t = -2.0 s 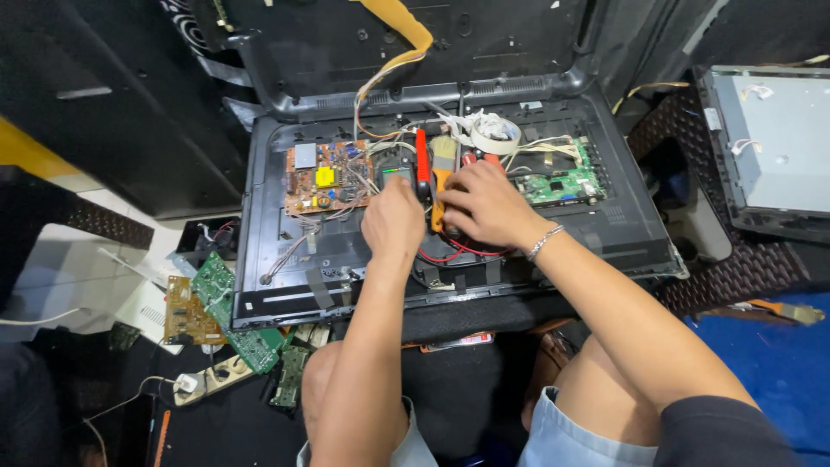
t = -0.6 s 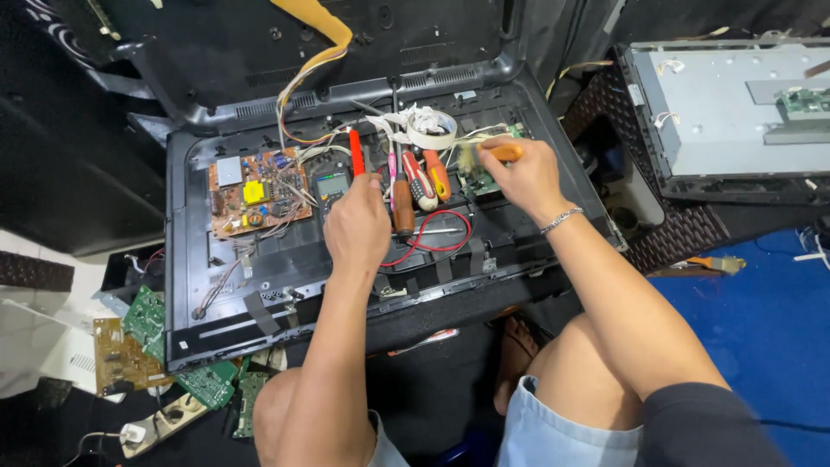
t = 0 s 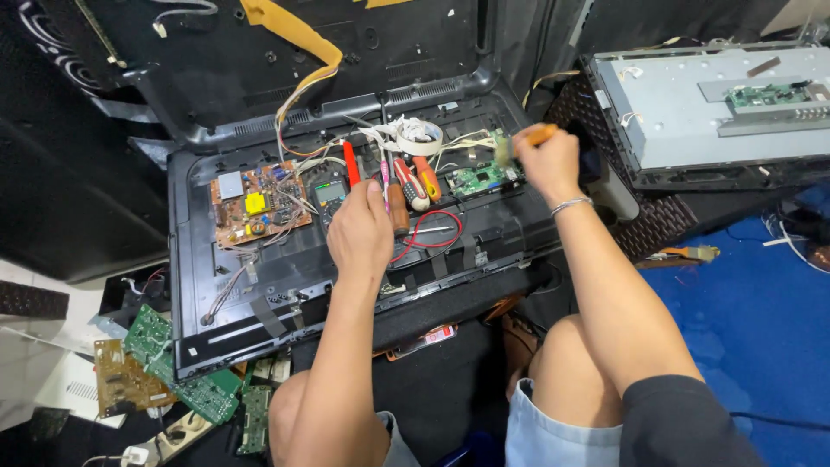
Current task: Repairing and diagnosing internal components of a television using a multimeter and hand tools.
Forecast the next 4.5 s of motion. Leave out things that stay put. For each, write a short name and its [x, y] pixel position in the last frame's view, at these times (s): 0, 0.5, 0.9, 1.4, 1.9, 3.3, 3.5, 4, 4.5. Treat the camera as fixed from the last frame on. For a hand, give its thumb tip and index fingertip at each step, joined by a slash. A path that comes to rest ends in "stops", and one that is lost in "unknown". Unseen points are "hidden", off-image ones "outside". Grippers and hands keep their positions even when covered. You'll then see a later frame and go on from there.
orange-handled paintbrush: [524, 141] [534, 124] [512, 130] [534, 115] [500, 126] [444, 147] [424, 183] stops
right hand: [520, 136]/[520, 135] [520, 130]/[517, 123] [499, 137]/[495, 125] [521, 121]/[519, 116] [492, 135]/[493, 123] [481, 163]/[450, 141] [487, 153]/[473, 146] [471, 366]/[464, 380] [441, 353]/[444, 342]

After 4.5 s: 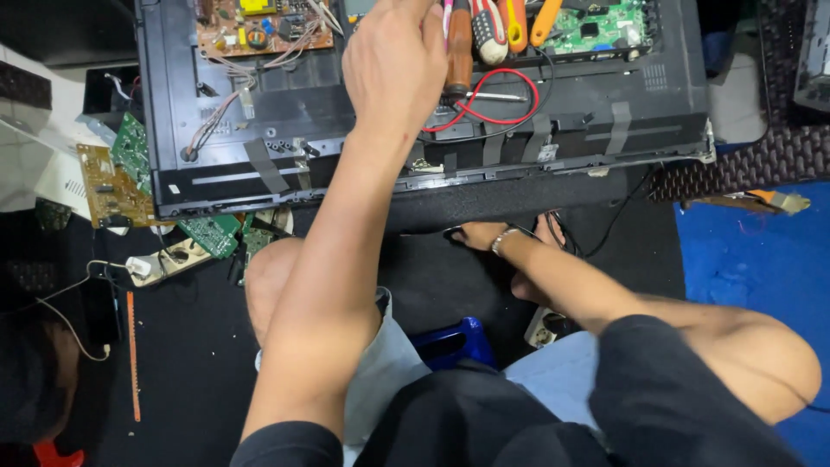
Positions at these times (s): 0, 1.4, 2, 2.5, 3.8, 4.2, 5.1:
orange-handled paintbrush: [546, 19] [546, 19] outside outside outside outside outside
right hand: [454, 236]/[459, 225] [551, 53]/[530, 29] outside outside outside outside outside

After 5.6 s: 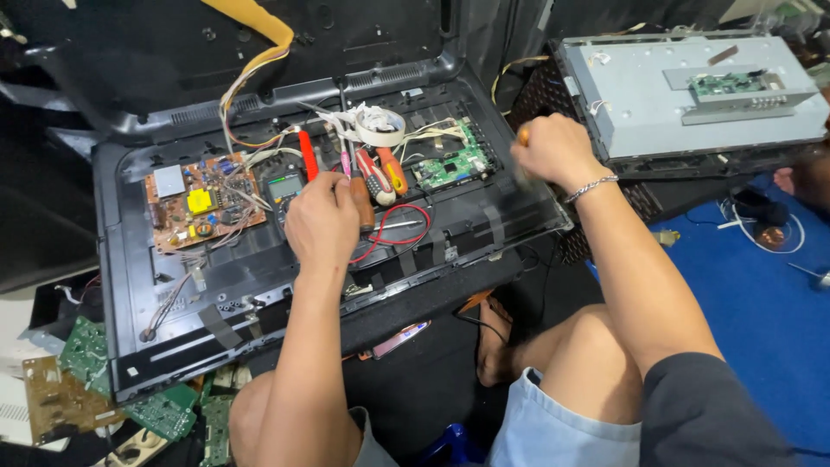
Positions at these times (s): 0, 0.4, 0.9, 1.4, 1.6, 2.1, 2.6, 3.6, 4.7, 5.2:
orange-handled paintbrush: [523, 150] [536, 177] [561, 196] [549, 172] [534, 157] [498, 174] [508, 158] [508, 182] [500, 178] [521, 150]
black multimeter test lead: [415, 246] [415, 246] [415, 246] [415, 246] [415, 246] [415, 246] [415, 246] [397, 214] [385, 197] [383, 194]
left hand: [339, 184]/[345, 185] [339, 183]/[345, 184] [341, 182]/[345, 183] [347, 189]/[351, 189] [349, 191]/[351, 190] [347, 190]/[353, 189] [352, 188]/[358, 190] [436, 236]/[418, 219] [388, 209]/[377, 208] [383, 210]/[371, 206]
right hand: [517, 151]/[521, 149] [526, 160]/[537, 159] [558, 186]/[562, 189] [558, 153]/[557, 151] [536, 149]/[535, 148] [503, 180]/[503, 177] [503, 166]/[503, 161] [505, 191]/[502, 184] [503, 187]/[497, 180] [509, 155]/[508, 149]

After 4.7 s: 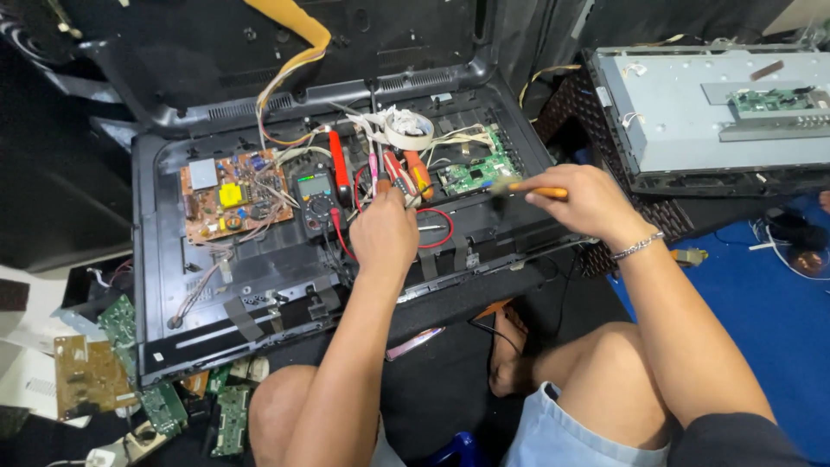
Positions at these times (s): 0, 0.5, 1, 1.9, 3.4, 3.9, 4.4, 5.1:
orange-handled paintbrush: [525, 188] [548, 161] [540, 139] [513, 94] [508, 96] [484, 92] [469, 97] [464, 107]
right hand: [528, 197]/[522, 190] [535, 166]/[535, 160] [543, 140]/[542, 144] [519, 90]/[515, 87] [509, 96]/[509, 98] [478, 97]/[483, 104] [465, 99]/[468, 101] [461, 113]/[456, 110]

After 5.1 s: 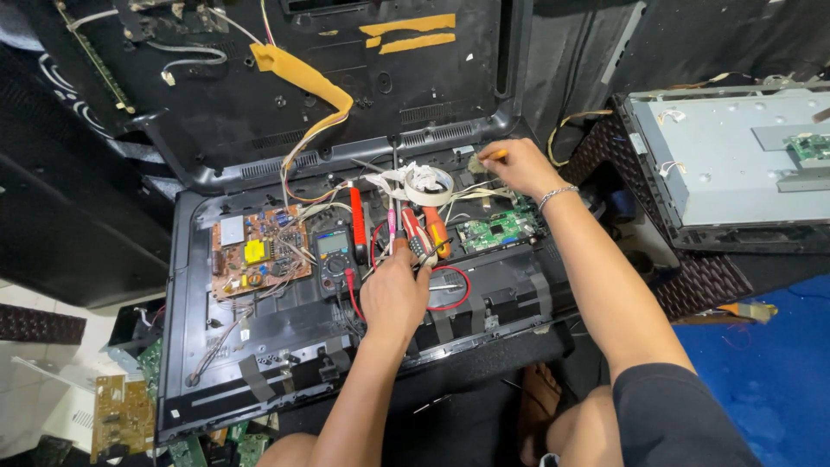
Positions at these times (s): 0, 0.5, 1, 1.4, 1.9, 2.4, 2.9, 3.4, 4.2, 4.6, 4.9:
orange-handled paintbrush: [488, 158] [489, 161] [489, 158] [465, 161] [473, 156] [482, 159] [477, 159] [473, 174] [454, 214] [411, 252] [411, 252]
black multimeter test lead: [427, 256] [424, 255] [425, 256] [424, 260] [427, 253] [423, 255] [426, 256] [425, 257] [422, 241] [454, 243] [468, 223]
left hand: [429, 272]/[417, 266] [431, 272]/[418, 267] [430, 272]/[418, 267] [429, 270]/[416, 268] [430, 263]/[413, 260] [429, 268]/[412, 265] [430, 271]/[417, 266] [429, 271]/[416, 267] [413, 251]/[413, 264] [430, 252]/[426, 261] [416, 245]/[412, 258]
right hand: [484, 165]/[479, 161] [489, 169]/[489, 166] [493, 162]/[488, 156] [473, 165]/[465, 159] [488, 156]/[482, 148] [484, 163]/[479, 154] [485, 164]/[479, 158] [477, 177]/[472, 175] [475, 200]/[460, 183] [480, 226]/[473, 236] [519, 192]/[511, 207]

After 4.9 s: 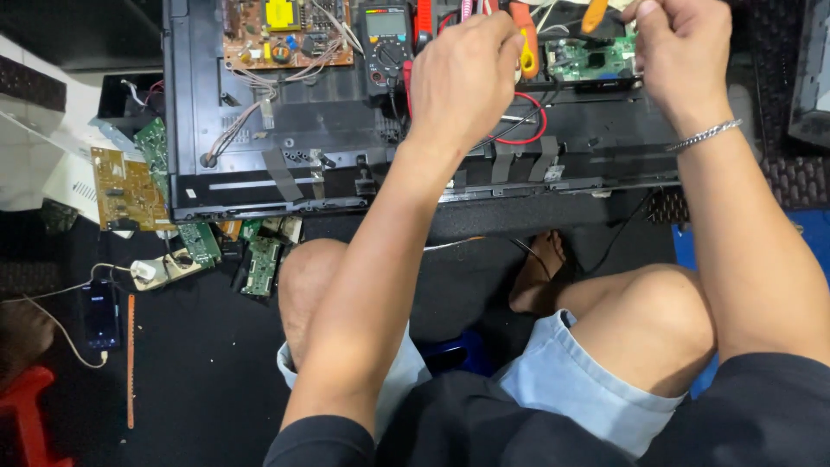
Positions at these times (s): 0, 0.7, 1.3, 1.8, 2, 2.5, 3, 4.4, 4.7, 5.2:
orange-handled paintbrush: [595, 14] [595, 14] [595, 14] [595, 14] [595, 14] [595, 14] [595, 14] outside outside outside
black multimeter test lead: [577, 29] outside [494, 82] [467, 100] [546, 62] [561, 36] [486, 13] [450, 13] outside outside
left hand: [513, 38]/[498, 59] outside/[428, 16] outside outside [509, 44]/[512, 49] [535, 63]/[527, 62] outside outside outside outside
right hand: [650, 2]/[629, 24] outside/[699, 3] [516, 124]/[509, 136] [519, 151]/[532, 174] [578, 70]/[565, 37] [589, 39]/[580, 49] [545, 68]/[538, 49] [573, 38]/[581, 1] outside outside

